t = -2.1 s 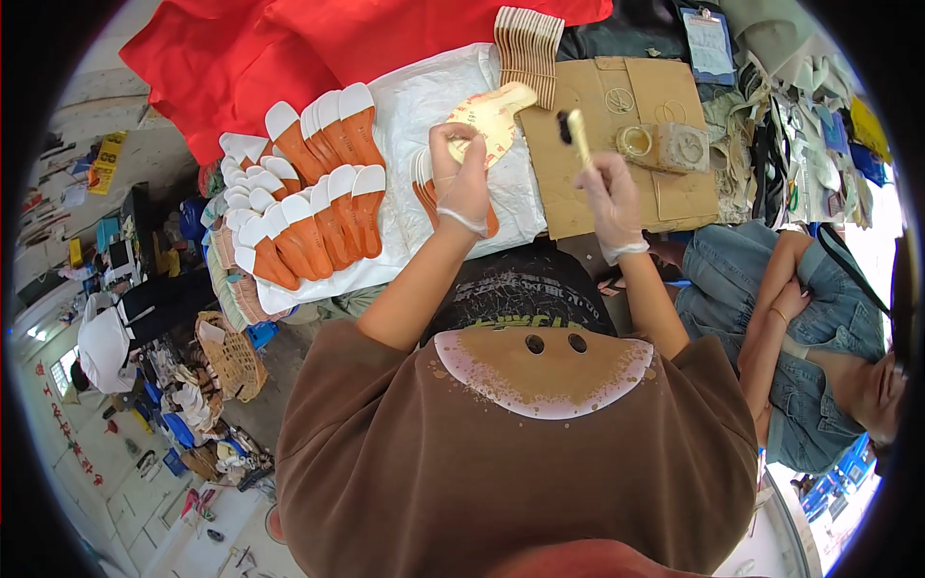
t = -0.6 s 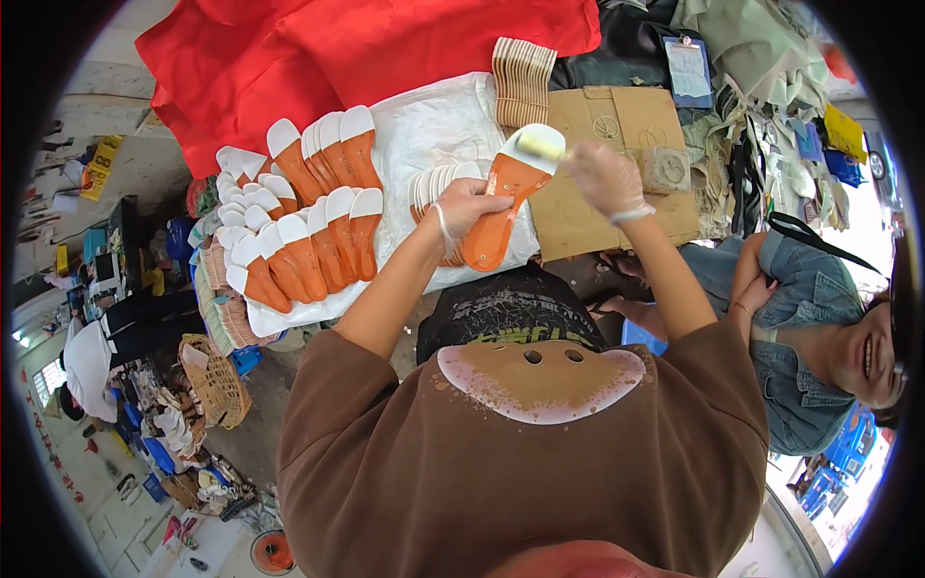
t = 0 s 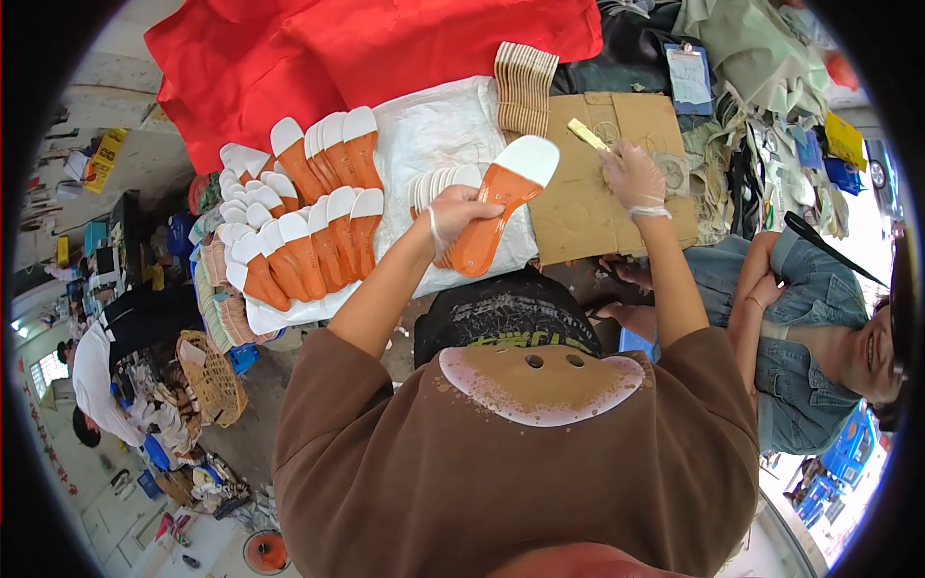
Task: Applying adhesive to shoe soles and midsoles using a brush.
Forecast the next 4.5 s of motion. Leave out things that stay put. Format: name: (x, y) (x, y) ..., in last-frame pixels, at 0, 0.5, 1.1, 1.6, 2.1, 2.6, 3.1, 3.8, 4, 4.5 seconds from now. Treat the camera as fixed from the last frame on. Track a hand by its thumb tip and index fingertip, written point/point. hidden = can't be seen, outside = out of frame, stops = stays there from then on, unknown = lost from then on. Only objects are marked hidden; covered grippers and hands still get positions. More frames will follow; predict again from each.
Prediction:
cream-handled glue brush with black bristles: (596, 140) (552, 154) (544, 202) (564, 218) (509, 204) (595, 167) (619, 186) (636, 189) (650, 198) (622, 184)
orange and white insole with cream underside: (502, 202) (480, 180) (452, 188) (457, 204) (464, 255) (368, 229) (362, 221) (362, 227) (380, 227) (380, 227)
orange and white insole with cream underside: (471, 224) (471, 224) (471, 224) (471, 224) (471, 224) (471, 224) (471, 224) (471, 224) (471, 224) (482, 209)
left hand: (500, 208)/(500, 211) (463, 200)/(458, 199) (421, 191)/(432, 176) (412, 198)/(422, 183) (454, 228)/(452, 209) (384, 236)/(375, 244) (373, 233)/(350, 237) (375, 234)/(363, 237) (411, 226)/(395, 218) (464, 197)/(455, 171)
right hand: (592, 166)/(606, 166) (573, 168)/(580, 175) (562, 219)/(577, 223) (588, 229)/(594, 233) (542, 219)/(551, 220) (607, 182)/(602, 192) (627, 207)/(624, 217) (641, 203)/(639, 214) (646, 211)/(645, 214) (622, 197)/(629, 201)

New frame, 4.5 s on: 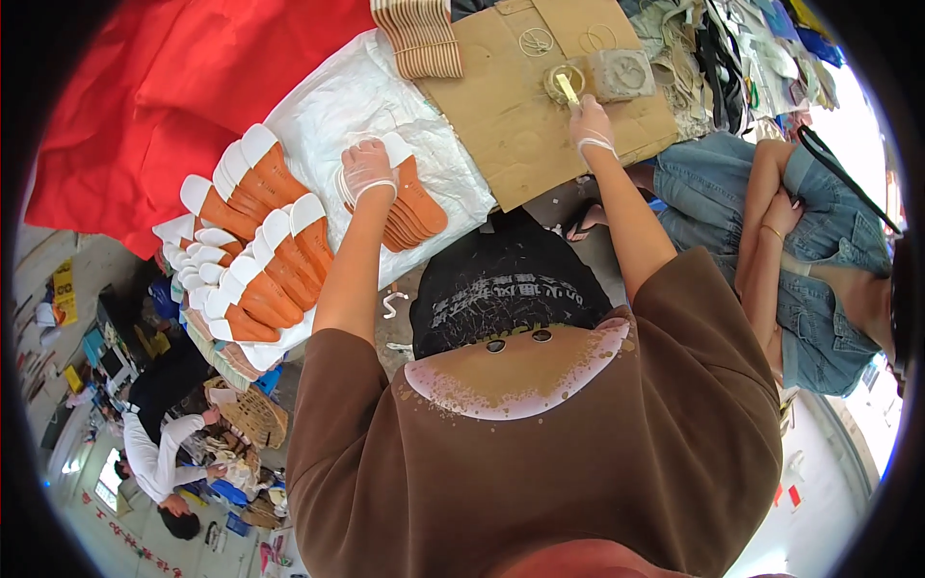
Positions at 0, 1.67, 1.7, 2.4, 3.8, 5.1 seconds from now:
cream-handled glue brush with black bristles: (569, 92) (515, 192) (525, 185) (504, 139) (472, 134) (453, 140)
orange and white insole with cream underside: (410, 185) (365, 229) (358, 225) (413, 192) (394, 216) (371, 160)
left hand: (394, 168)/(374, 146) (295, 148)/(315, 103) (288, 153)/(306, 108) (429, 222)/(374, 216) (346, 107)/(368, 92) (382, 166)/(368, 164)
right hand: (574, 108)/(583, 108) (537, 191)/(536, 179) (544, 183)/(542, 174) (525, 155)/(532, 147) (502, 145)/(503, 129) (477, 160)/(478, 161)

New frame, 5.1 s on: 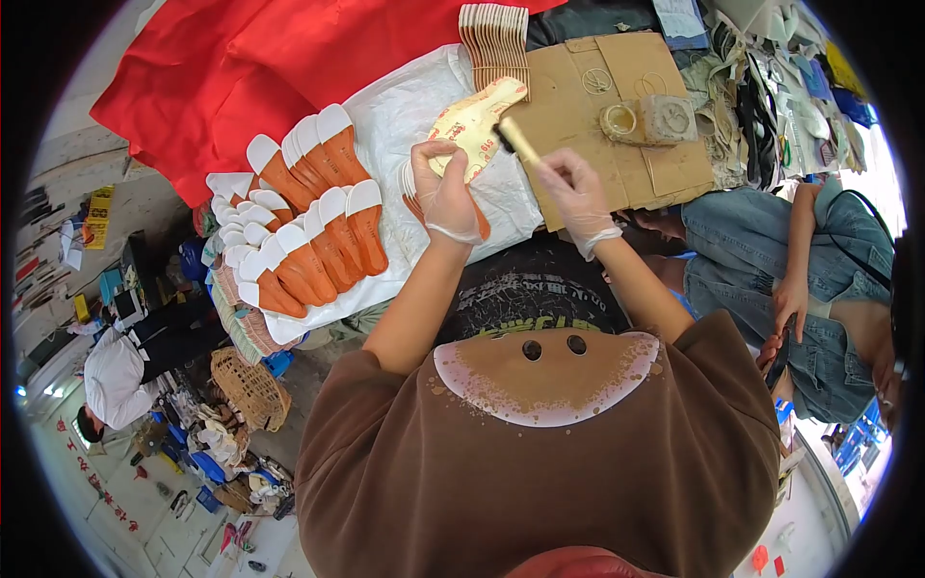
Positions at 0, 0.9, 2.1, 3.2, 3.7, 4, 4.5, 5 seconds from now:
cream-handled glue brush with black bristles: (523, 146) (564, 53) (561, 112) (556, 121) (505, 158) (521, 173) (523, 128) (548, 221)
orange and white insole with cream underside: (473, 127) (512, 137) (484, 181) (460, 160) (418, 160) (425, 180) (450, 211) (418, 193)
left hand: (460, 154)/(448, 149) (478, 148)/(457, 126) (479, 178)/(482, 180) (447, 187)/(441, 184) (410, 177)/(409, 177) (402, 195)/(407, 181) (396, 199)/(403, 181) (376, 192)/(379, 173)
right hand: (542, 167)/(542, 169) (540, 96)/(562, 80) (575, 132)/(591, 129) (576, 131)/(575, 152) (523, 174)/(544, 180) (544, 190)/(559, 194) (558, 147)/(568, 152) (576, 233)/(583, 215)

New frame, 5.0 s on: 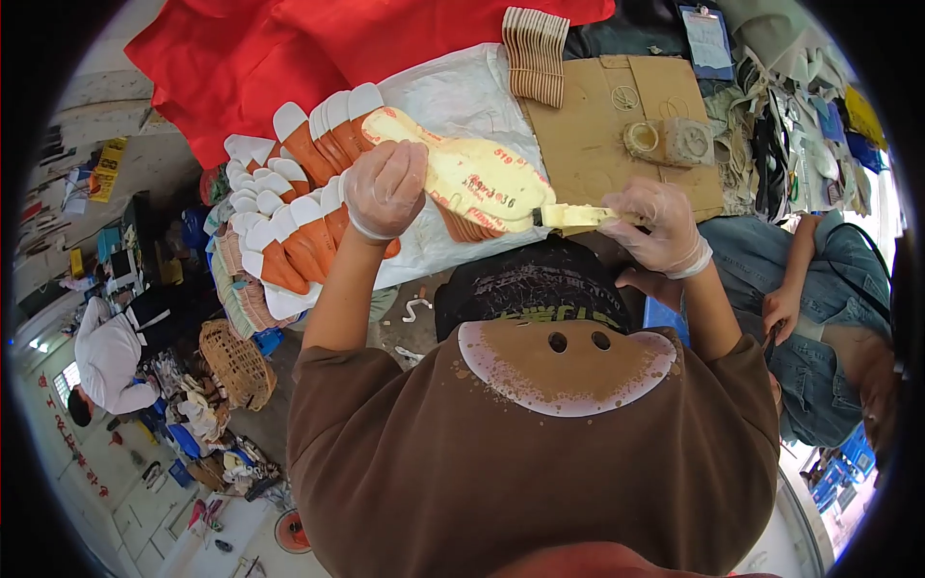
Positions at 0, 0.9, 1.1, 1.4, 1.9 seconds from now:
cream-handled glue brush with black bristles: (581, 215) (545, 189) (483, 154) (561, 115) (611, 137)
orange and white insole with cream underside: (460, 173) (429, 202) (462, 210) (409, 215) (397, 194)
left hand: (416, 167)/(427, 148) (392, 204)/(388, 185) (424, 214)/(422, 198) (407, 232)/(398, 228) (402, 212)/(389, 214)
right hand: (606, 230)/(613, 213) (557, 181)/(574, 179) (508, 160)/(535, 157) (574, 132)/(580, 161) (623, 154)/(625, 166)

